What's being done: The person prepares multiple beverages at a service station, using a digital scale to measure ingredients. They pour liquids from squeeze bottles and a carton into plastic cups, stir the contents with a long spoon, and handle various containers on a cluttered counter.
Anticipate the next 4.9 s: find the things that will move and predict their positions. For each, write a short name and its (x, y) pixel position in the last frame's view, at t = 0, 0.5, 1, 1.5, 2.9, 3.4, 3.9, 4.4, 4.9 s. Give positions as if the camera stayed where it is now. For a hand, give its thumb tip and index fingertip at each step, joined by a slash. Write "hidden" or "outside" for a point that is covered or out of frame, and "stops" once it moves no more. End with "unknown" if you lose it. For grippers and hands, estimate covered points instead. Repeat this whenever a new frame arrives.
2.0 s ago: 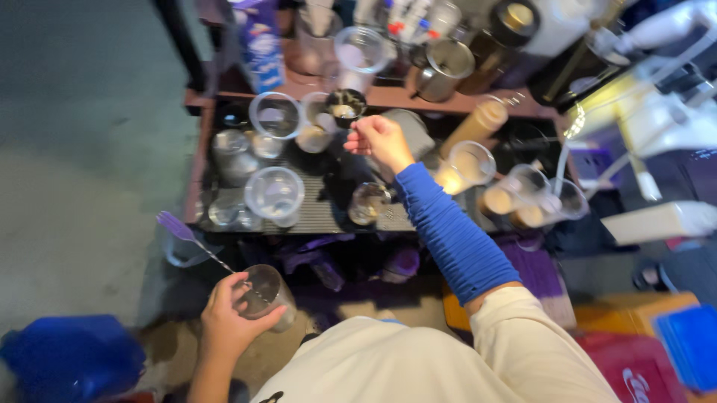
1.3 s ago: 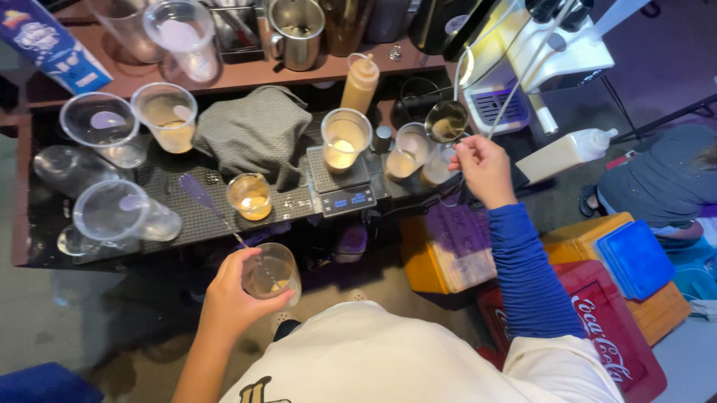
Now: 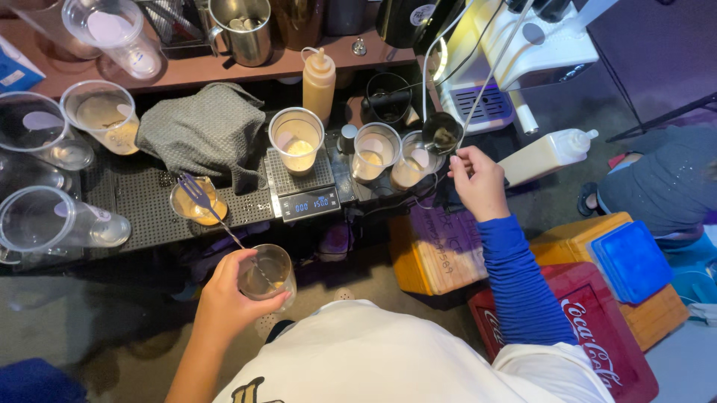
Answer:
small dark metal measuring cup with handle: (441, 132) (444, 143) (490, 110) (481, 96) stops
frosted tumbler: (267, 276) (253, 261) (299, 260) (357, 254) (479, 137) (470, 131) stops
long twisted bar spoon with fork end: (227, 228) (219, 204) (240, 209) (308, 204) (451, 97) (459, 89) (467, 81) (476, 73) (476, 73)
small glass measuring beaker: (198, 201) (198, 201) (198, 201) (198, 201) (198, 201) (198, 201) (198, 201) (198, 195) (201, 157)
left hand: (285, 294)/(251, 251) (267, 281)/(244, 233) (317, 274)/(279, 234) (372, 271)/(341, 230) (491, 158)/(469, 123) (479, 245)/(470, 210) (205, 240)/(134, 240) (196, 216)/(178, 171) (206, 202)/(200, 142)
right hand: (453, 158)/(455, 157) (458, 171)/(461, 166) (482, 123)/(479, 122) (511, 122)/(547, 108) (472, 201)/(477, 187) (480, 199)/(472, 198) (304, 273)/(291, 251) (286, 269)/(285, 246) (323, 270)/(321, 247)

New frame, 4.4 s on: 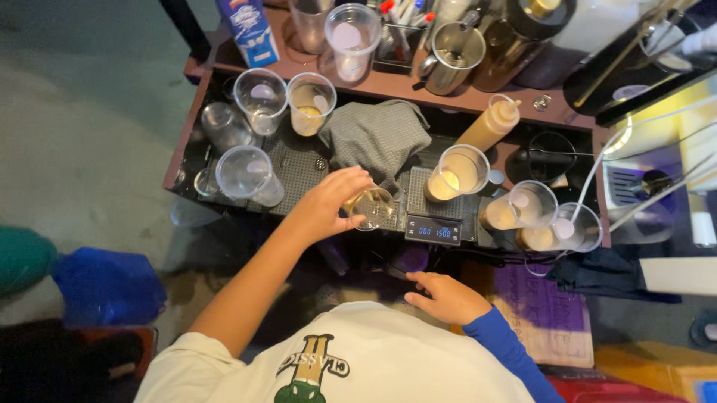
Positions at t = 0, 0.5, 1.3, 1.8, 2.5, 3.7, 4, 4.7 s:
long twisted bar spoon with fork end: (661, 193) (661, 193) (661, 193) (690, 191) (703, 196) (674, 287) (678, 286) (647, 281)
small glass measuring beaker: (369, 207) (403, 185) (481, 167) (481, 177) (473, 158) (613, 230) stops
left hand: (359, 223)/(365, 183) (395, 226)/(410, 174) (483, 209)/(495, 148) (485, 220)/(493, 156) (475, 200)/(484, 144) (586, 250)/(625, 215) (583, 248)/(623, 213) (576, 246)/(610, 211)
right hand: (407, 298)/(408, 274) (440, 313)/(439, 289) (563, 321)/(555, 308) (671, 202)/(671, 196) (678, 197)/(672, 205) (688, 297)/(677, 284) (689, 294)/(677, 282) (668, 291)/(657, 281)

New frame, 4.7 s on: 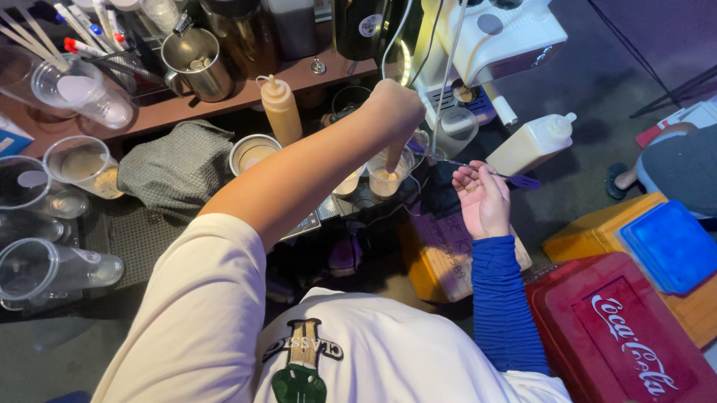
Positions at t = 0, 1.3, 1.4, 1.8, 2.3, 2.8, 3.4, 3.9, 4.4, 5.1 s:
small dark metal measuring cup with handle: (465, 91) (465, 91) (465, 91) (465, 91) (465, 91) (465, 91) (465, 91) (465, 91) (466, 97) (483, 130)
long twisted bar spoon with fork end: (470, 168) (489, 172) (489, 173) (532, 161) (473, 102) (453, 96) stops
small glass measuring beaker: (408, 143) (412, 147) (410, 145) (398, 136) (371, 134) (298, 158) (286, 169) (218, 223) (212, 247) (200, 253)
left hand: (381, 172)/(396, 128) (391, 169)/(401, 125) (390, 170)/(400, 123) (391, 169)/(376, 129) (379, 166)/(361, 117) (318, 184)/(292, 141) (308, 189)/(278, 146) (242, 243)/(207, 207) (235, 264)/(195, 231) (220, 270)/(186, 235)
right hand: (484, 169)/(474, 164) (512, 178)/(503, 173) (511, 176)/(502, 171) (556, 165)/(549, 161) (471, 104)/(472, 111) (524, 74)/(545, 61) (496, 105)/(487, 105) (474, 114)/(474, 109) (465, 107)/(464, 108) (487, 149)/(482, 149)

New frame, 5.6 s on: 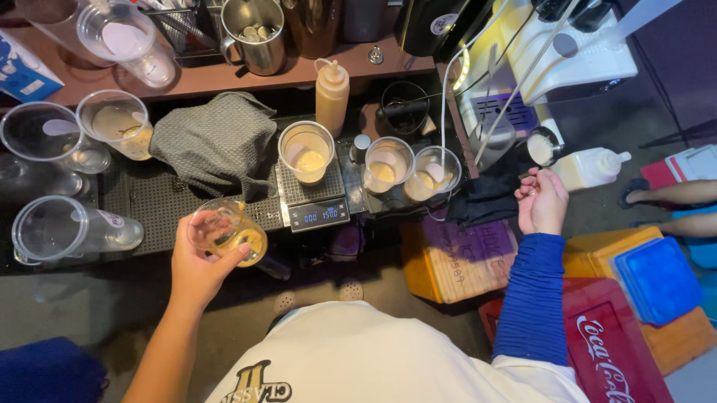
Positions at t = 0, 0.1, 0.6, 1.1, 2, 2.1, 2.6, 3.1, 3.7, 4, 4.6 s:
small dark metal measuring cup with handle: (542, 147) (541, 149) (484, 169) (473, 159) (425, 145) (431, 141) (362, 125) (345, 108) (138, 82) (91, 86) (126, 68)
small glass measuring beaker: (232, 233) (234, 230) (237, 221) (232, 222) (221, 226) (219, 227) (221, 228) (228, 234) (238, 241) (241, 244) (238, 233)
left hand: (246, 250)/(215, 216) (247, 248)/(218, 214) (242, 239)/(217, 205) (235, 238)/(210, 205) (218, 244)/(193, 211) (216, 243)/(191, 211) (208, 245)/(184, 213) (209, 252)/(186, 220) (209, 266)/(190, 235) (207, 273)/(189, 241) (223, 256)/(202, 225)
right hand: (542, 171)/(536, 172) (542, 176)/(536, 176) (496, 194)/(491, 195) (487, 182)/(487, 185) (444, 168)/(447, 170) (445, 164)/(446, 168) (382, 152)/(383, 152) (364, 131)/(364, 134) (176, 108)/(181, 107) (146, 115)/(134, 106) (157, 103)/(160, 104)

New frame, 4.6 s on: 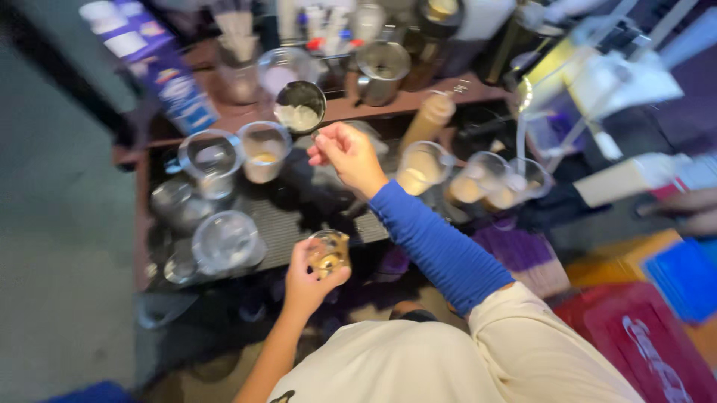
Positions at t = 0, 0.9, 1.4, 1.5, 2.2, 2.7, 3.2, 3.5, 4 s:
small dark metal measuring cup with handle: (300, 106) (557, 193) (567, 178) stops
small glass measuring beaker: (326, 254) (442, 231) (598, 196) (645, 170) (654, 69) stops
clear plastic cup with creamy drink: (422, 168) (422, 168) (422, 168) (422, 168) (422, 168) (422, 168) (383, 192) (301, 204) (290, 209)
clear plastic cup with creamy drink: (263, 150) (263, 150) (263, 150) (263, 150) (263, 150) (263, 150) (263, 150) (261, 138) (246, 105)
left hand: (344, 271)/(320, 244) (458, 251)/(437, 215) (607, 223)/(582, 176) (669, 204)/(639, 135) (498, 218)/(491, 205) (320, 251)/(300, 236) (306, 212)/(293, 181) (271, 165)/(250, 106) (263, 129)/(226, 67)
right hand: (318, 135)/(314, 136) (547, 195)/(538, 196) (608, 219)/(651, 150) (643, 187)/(707, 130) (657, 95)/outside (521, 181)/(527, 160) (393, 212)/(366, 162) (308, 228)/(277, 176) (305, 223)/(299, 168)

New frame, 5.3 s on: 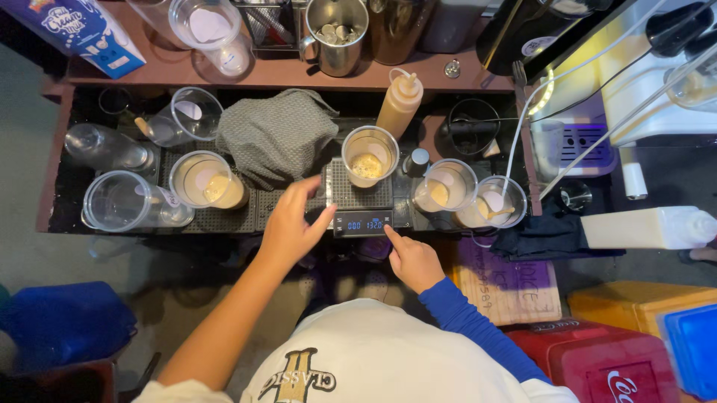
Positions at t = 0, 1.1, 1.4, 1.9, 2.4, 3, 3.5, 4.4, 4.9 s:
large square squeeze bottle of brown syrup: (457, 22) (457, 22) (457, 22) outside outside (347, 10) (285, 8) (243, 6) (408, 22)
left hand: (333, 211)/(317, 179) (305, 193)/(304, 183) (297, 202)/(293, 190) (314, 228)/(310, 211) (378, 83)/(408, 79) (331, 58)/(364, 16) (233, 79)/outside (204, 54)/outside (408, 81)/outside
right hand: (396, 250)/(387, 226) (357, 258)/(354, 248) (546, 63)/(527, 61) outside outside (438, 147)/(448, 128) (401, 143)/(385, 155) (370, 76)/(383, 61) (436, 85)/(432, 19)

